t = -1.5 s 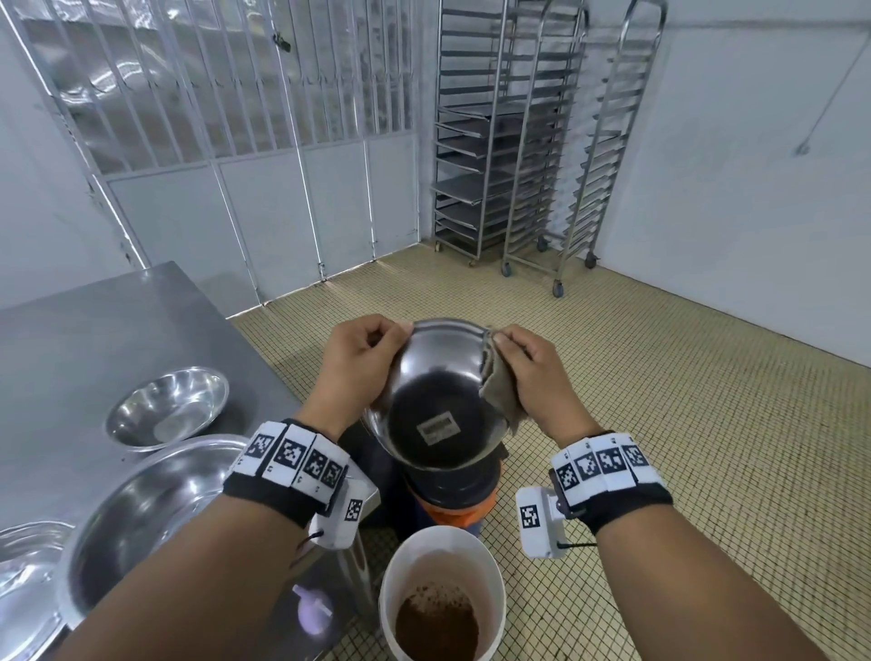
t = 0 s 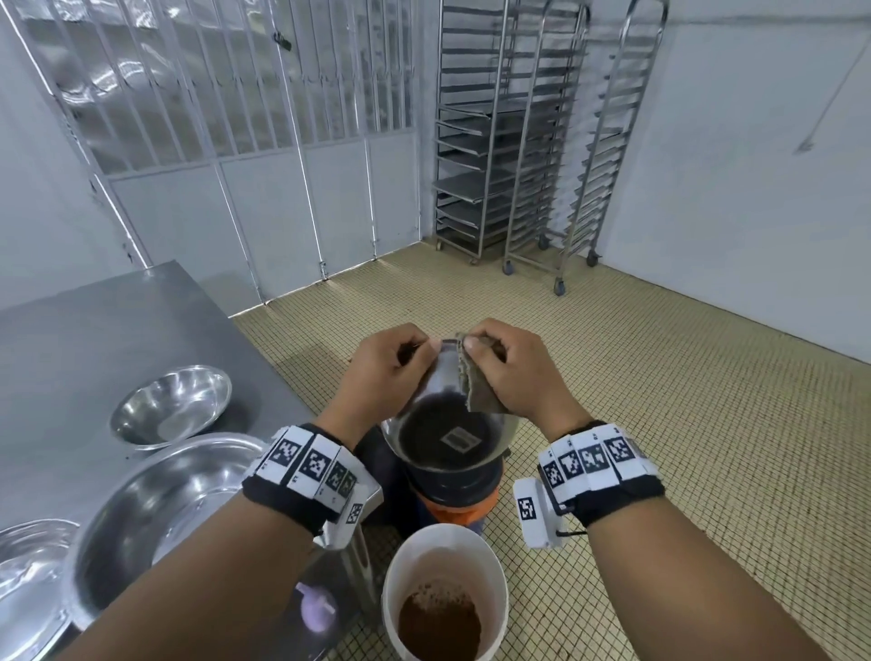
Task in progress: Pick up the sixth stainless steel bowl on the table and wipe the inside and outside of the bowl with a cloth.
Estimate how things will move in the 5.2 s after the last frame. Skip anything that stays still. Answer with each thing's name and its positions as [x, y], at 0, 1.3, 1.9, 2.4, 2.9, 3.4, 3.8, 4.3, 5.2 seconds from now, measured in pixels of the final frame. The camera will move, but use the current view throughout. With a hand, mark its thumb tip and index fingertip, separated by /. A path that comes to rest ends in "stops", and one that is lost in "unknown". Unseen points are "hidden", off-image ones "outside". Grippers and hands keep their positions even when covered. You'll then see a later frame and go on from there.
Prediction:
small stainless steel bowl: [449, 406] [447, 375] [448, 397] [447, 403] [446, 367] [436, 362] [449, 359] [449, 380] [451, 398]
grey-brown cloth: [478, 377] [515, 374] [490, 370] [482, 372] [513, 358] [507, 366] [517, 356] [503, 360] [485, 368]
left hand: [437, 344]/[437, 359] [383, 317]/[393, 341] [420, 326]/[424, 344] [432, 336]/[435, 352] [386, 304]/[397, 324] [385, 293]/[393, 321] [381, 303]/[393, 331] [412, 310]/[414, 335] [421, 327]/[422, 350]
right hand: [467, 338]/[464, 350] [513, 324]/[501, 345] [484, 327]/[476, 343] [470, 332]/[464, 344] [507, 309]/[495, 329] [510, 318]/[501, 339] [515, 307]/[503, 322] [494, 313]/[484, 331] [472, 322]/[467, 340]

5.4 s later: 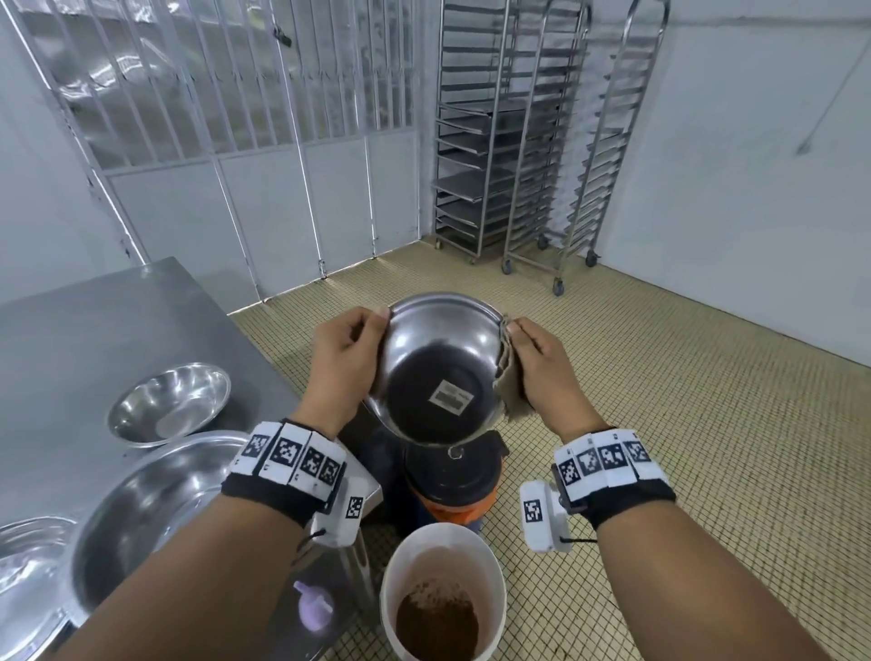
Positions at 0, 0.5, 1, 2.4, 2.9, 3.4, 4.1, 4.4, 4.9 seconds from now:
small stainless steel bowl: [438, 369] [440, 371] [411, 387] [435, 398] [433, 395] [406, 392] [420, 400] [434, 416] [439, 423]
grey-brown cloth: [509, 371] [510, 373] [443, 398] [431, 411] [406, 441] [464, 393] [428, 416] [442, 362] [454, 364]
left hand: [383, 307]/[391, 333] [384, 308]/[391, 334] [425, 330]/[422, 361] [379, 358]/[397, 343] [379, 356]/[396, 338] [365, 353]/[379, 331] [373, 356]/[387, 340] [386, 363]/[400, 348] [391, 369]/[407, 353]
right hand: [509, 322]/[495, 342] [513, 329]/[500, 352] [444, 366]/[442, 382] [448, 416]/[435, 402] [426, 459]/[407, 437] [467, 412]/[461, 391] [444, 394]/[424, 364] [457, 339]/[444, 317] [472, 335]/[450, 327]

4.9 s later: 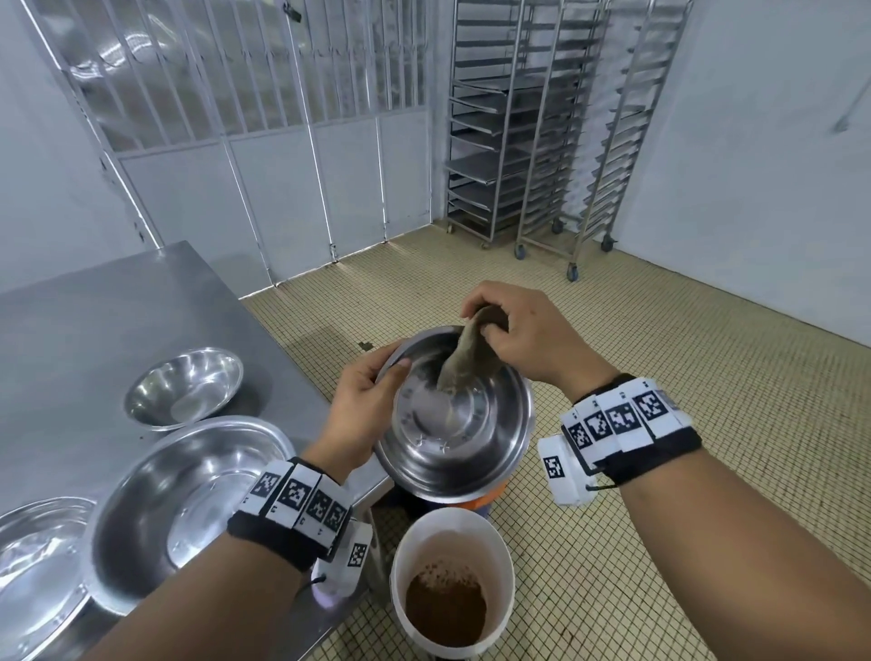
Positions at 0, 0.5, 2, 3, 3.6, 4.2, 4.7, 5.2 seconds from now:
small stainless steel bowl: [453, 414] [456, 412] [462, 436] [462, 431] [450, 390] [465, 411] [459, 370] [462, 373]
grey-brown cloth: [470, 354] [469, 369] [481, 374] [500, 385] [501, 377] [497, 367] [511, 349] [516, 346]
left hand: [404, 358]/[420, 342] [403, 357]/[422, 343] [411, 374]/[428, 361] [412, 368]/[436, 354] [397, 346]/[416, 334] [421, 356]/[436, 363] [403, 339]/[421, 341] [419, 327]/[434, 328]
right hand: [488, 325]/[466, 316] [476, 341]/[483, 332] [484, 346]/[483, 342] [484, 373]/[485, 341] [493, 357]/[488, 354] [492, 352]/[497, 346] [503, 334]/[500, 331] [507, 339]/[505, 336]

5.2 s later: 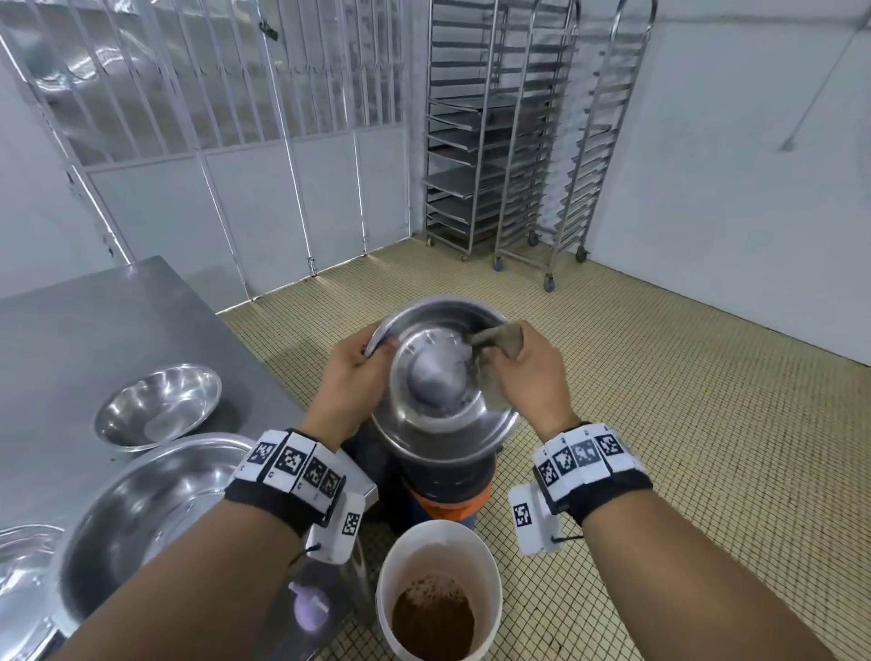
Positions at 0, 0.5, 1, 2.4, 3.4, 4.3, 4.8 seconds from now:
small stainless steel bowl: [444, 382] [452, 382] [458, 384] [457, 399] [439, 346] [443, 379] [438, 343]
grey-brown cloth: [495, 354] [489, 347] [484, 333] [483, 341] [492, 355] [491, 342] [493, 350]
left hand: [401, 338]/[415, 338] [406, 339]/[420, 347] [411, 336]/[425, 350] [412, 346]/[429, 346] [385, 318]/[400, 316] [409, 322]/[417, 306] [383, 310]/[395, 310]
right hand: [487, 348]/[484, 344] [488, 335]/[491, 331] [481, 328]/[482, 321] [482, 343]/[483, 328] [488, 341]/[486, 333] [485, 334]/[478, 325] [492, 339]/[500, 316]

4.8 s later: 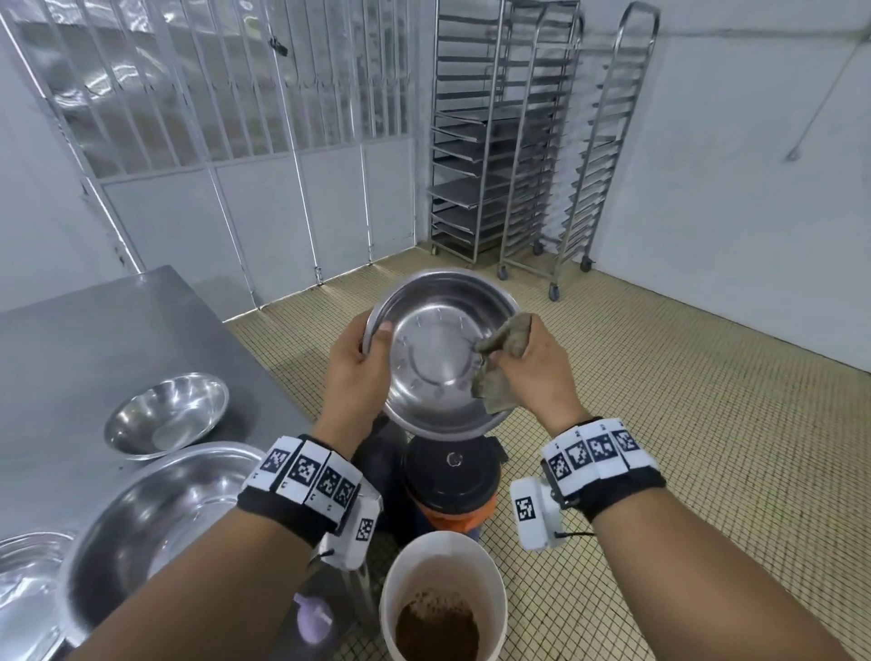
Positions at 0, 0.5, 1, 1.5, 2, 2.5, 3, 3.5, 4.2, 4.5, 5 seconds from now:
small stainless steel bowl: [444, 354] [448, 365] [458, 425] [461, 397] [451, 382] [445, 378] [444, 355] [455, 377] [374, 367] [333, 439] [173, 525]
grey-brown cloth: [498, 361] [503, 354] [468, 347] [493, 345] [508, 366] [501, 362] [505, 346] [497, 328] [467, 358] [412, 387] [254, 435]
left hand: [389, 322]/[401, 322] [396, 331]/[412, 331] [434, 352]/[446, 364] [415, 343]/[425, 357] [412, 334]/[409, 305] [402, 323]/[414, 333] [393, 319]/[408, 326] [405, 328]/[414, 348] [310, 375]/[324, 370] [264, 444]/[262, 432] [58, 574]/[51, 550]
right hand: [497, 350]/[505, 328] [500, 342]/[495, 331] [471, 353]/[461, 317] [491, 342]/[492, 323] [505, 354]/[500, 347] [497, 347]/[492, 340] [500, 332]/[494, 326] [491, 323]/[491, 314] [453, 334]/[446, 346] [391, 395]/[392, 395] [232, 444]/[245, 457]

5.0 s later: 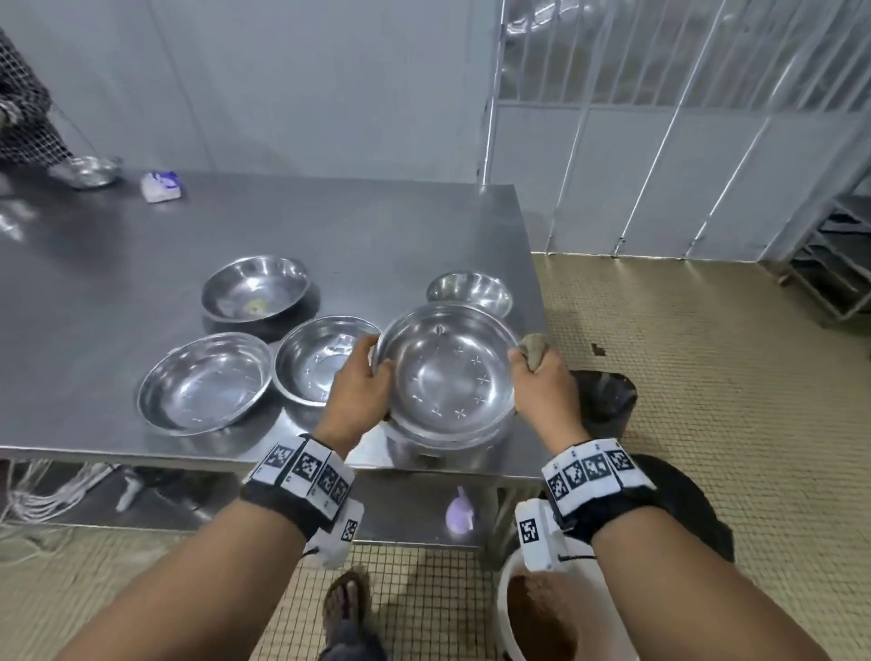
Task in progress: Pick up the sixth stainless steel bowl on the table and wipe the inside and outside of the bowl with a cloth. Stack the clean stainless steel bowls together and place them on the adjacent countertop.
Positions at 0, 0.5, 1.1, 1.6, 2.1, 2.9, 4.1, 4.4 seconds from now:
small stainless steel bowl: [448, 375] [352, 287] [368, 296] [368, 298] [360, 289] stops
grey-brown cloth: [533, 350] [401, 258] [403, 271] [410, 258] [417, 275] [580, 443] [532, 426] [507, 421]
left hand: [390, 356]/[392, 340] [300, 276]/[305, 268] [327, 280]/[325, 276] [333, 273]/[324, 269] [410, 271]/[406, 269] [565, 434]/[567, 417] [520, 442]/[517, 431] [491, 413]/[489, 414]
right hand: [515, 346]/[517, 362] [397, 262]/[397, 276] [400, 273]/[405, 280] [408, 262]/[411, 271] [432, 251]/[433, 258] [602, 417]/[611, 413] [541, 431]/[541, 415] [500, 360]/[501, 365]

